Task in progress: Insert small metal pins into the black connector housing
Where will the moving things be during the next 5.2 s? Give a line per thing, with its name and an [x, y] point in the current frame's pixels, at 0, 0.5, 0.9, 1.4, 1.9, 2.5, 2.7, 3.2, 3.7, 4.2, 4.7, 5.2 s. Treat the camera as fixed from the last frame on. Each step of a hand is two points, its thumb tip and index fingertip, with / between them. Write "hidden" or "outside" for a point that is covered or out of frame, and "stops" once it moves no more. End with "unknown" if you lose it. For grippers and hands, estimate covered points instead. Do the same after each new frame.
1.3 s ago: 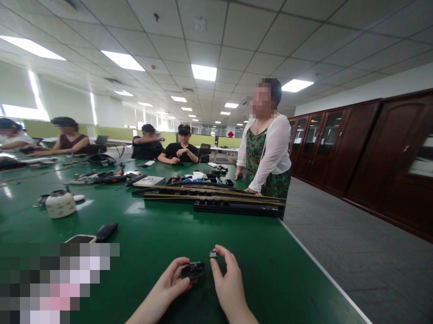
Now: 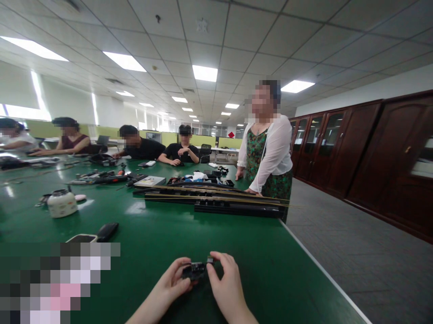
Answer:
small silver metal pin piece: [210, 260] [200, 267] [195, 270] [197, 277] [195, 275] [195, 274] [194, 274] [195, 276] [198, 274] [199, 274] [195, 274] [198, 267]
right hand: [211, 264]/[210, 255] [202, 272]/[200, 262] [199, 281]/[195, 272] [200, 284]/[194, 275] [198, 284]/[194, 276] [200, 281]/[199, 261] [200, 281]/[199, 261] [202, 285]/[199, 267] [200, 283]/[198, 269] [201, 281]/[198, 269] [199, 280]/[196, 270] [201, 272]/[199, 263]

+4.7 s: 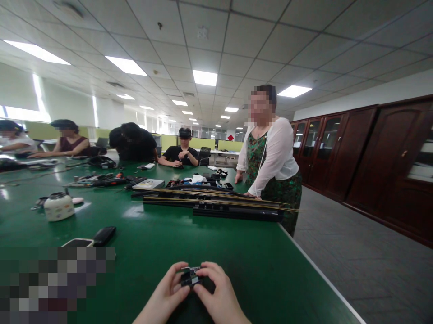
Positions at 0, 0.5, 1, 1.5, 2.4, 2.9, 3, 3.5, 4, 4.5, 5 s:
black connector housing: [190, 276] [189, 275] [191, 275] [192, 275] [190, 280] [192, 282] [191, 282] [189, 286] [190, 288] [190, 283] [188, 285]
small silver metal pin piece: [194, 280] [197, 273] [216, 256] [223, 253] [195, 282] [194, 284] [195, 284] [193, 287] [194, 290] [194, 284] [194, 284]
left hand: [189, 287]/[187, 268] [188, 285]/[189, 267] [187, 283]/[188, 267] [189, 282]/[186, 267] [189, 287]/[191, 270] [189, 290]/[190, 271] [189, 291]/[190, 273] [131, 256]/[122, 257] [142, 252]/[134, 251] [178, 262]/[188, 269] [184, 267]/[193, 270]
right hand: [198, 286]/[195, 276] [200, 279]/[198, 269] [216, 261]/[217, 249] [222, 258]/[221, 247] [197, 291]/[192, 279] [200, 293]/[193, 279] [200, 294]/[192, 279] [198, 297]/[192, 281] [198, 296]/[193, 282] [200, 292]/[194, 275] [199, 292]/[192, 283]

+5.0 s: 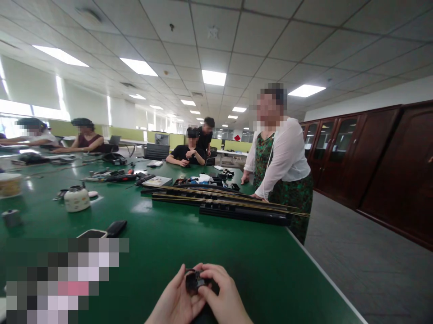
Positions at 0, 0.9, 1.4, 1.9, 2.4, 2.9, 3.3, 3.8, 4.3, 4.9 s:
small silver metal pin piece: [200, 282] [201, 277] [217, 263] [227, 256] [223, 259] [202, 276] [198, 286] [198, 276] [196, 276] [199, 279]
left hand: [190, 264]/[200, 267] [191, 267]/[200, 269] [190, 265]/[200, 265] [193, 264]/[200, 266] [193, 264]/[199, 265] [191, 266]/[199, 268] [193, 267]/[199, 269] [203, 281]/[200, 269] [203, 283]/[200, 271] [193, 266]/[202, 267]
right hand: [205, 290]/[198, 280] [205, 282]/[198, 273] [219, 267]/[216, 257] [228, 260]/[226, 250] [223, 264]/[220, 254] [204, 282]/[202, 274] [199, 293]/[195, 283] [201, 294]/[195, 284] [202, 296]/[196, 278] [205, 291]/[199, 272]

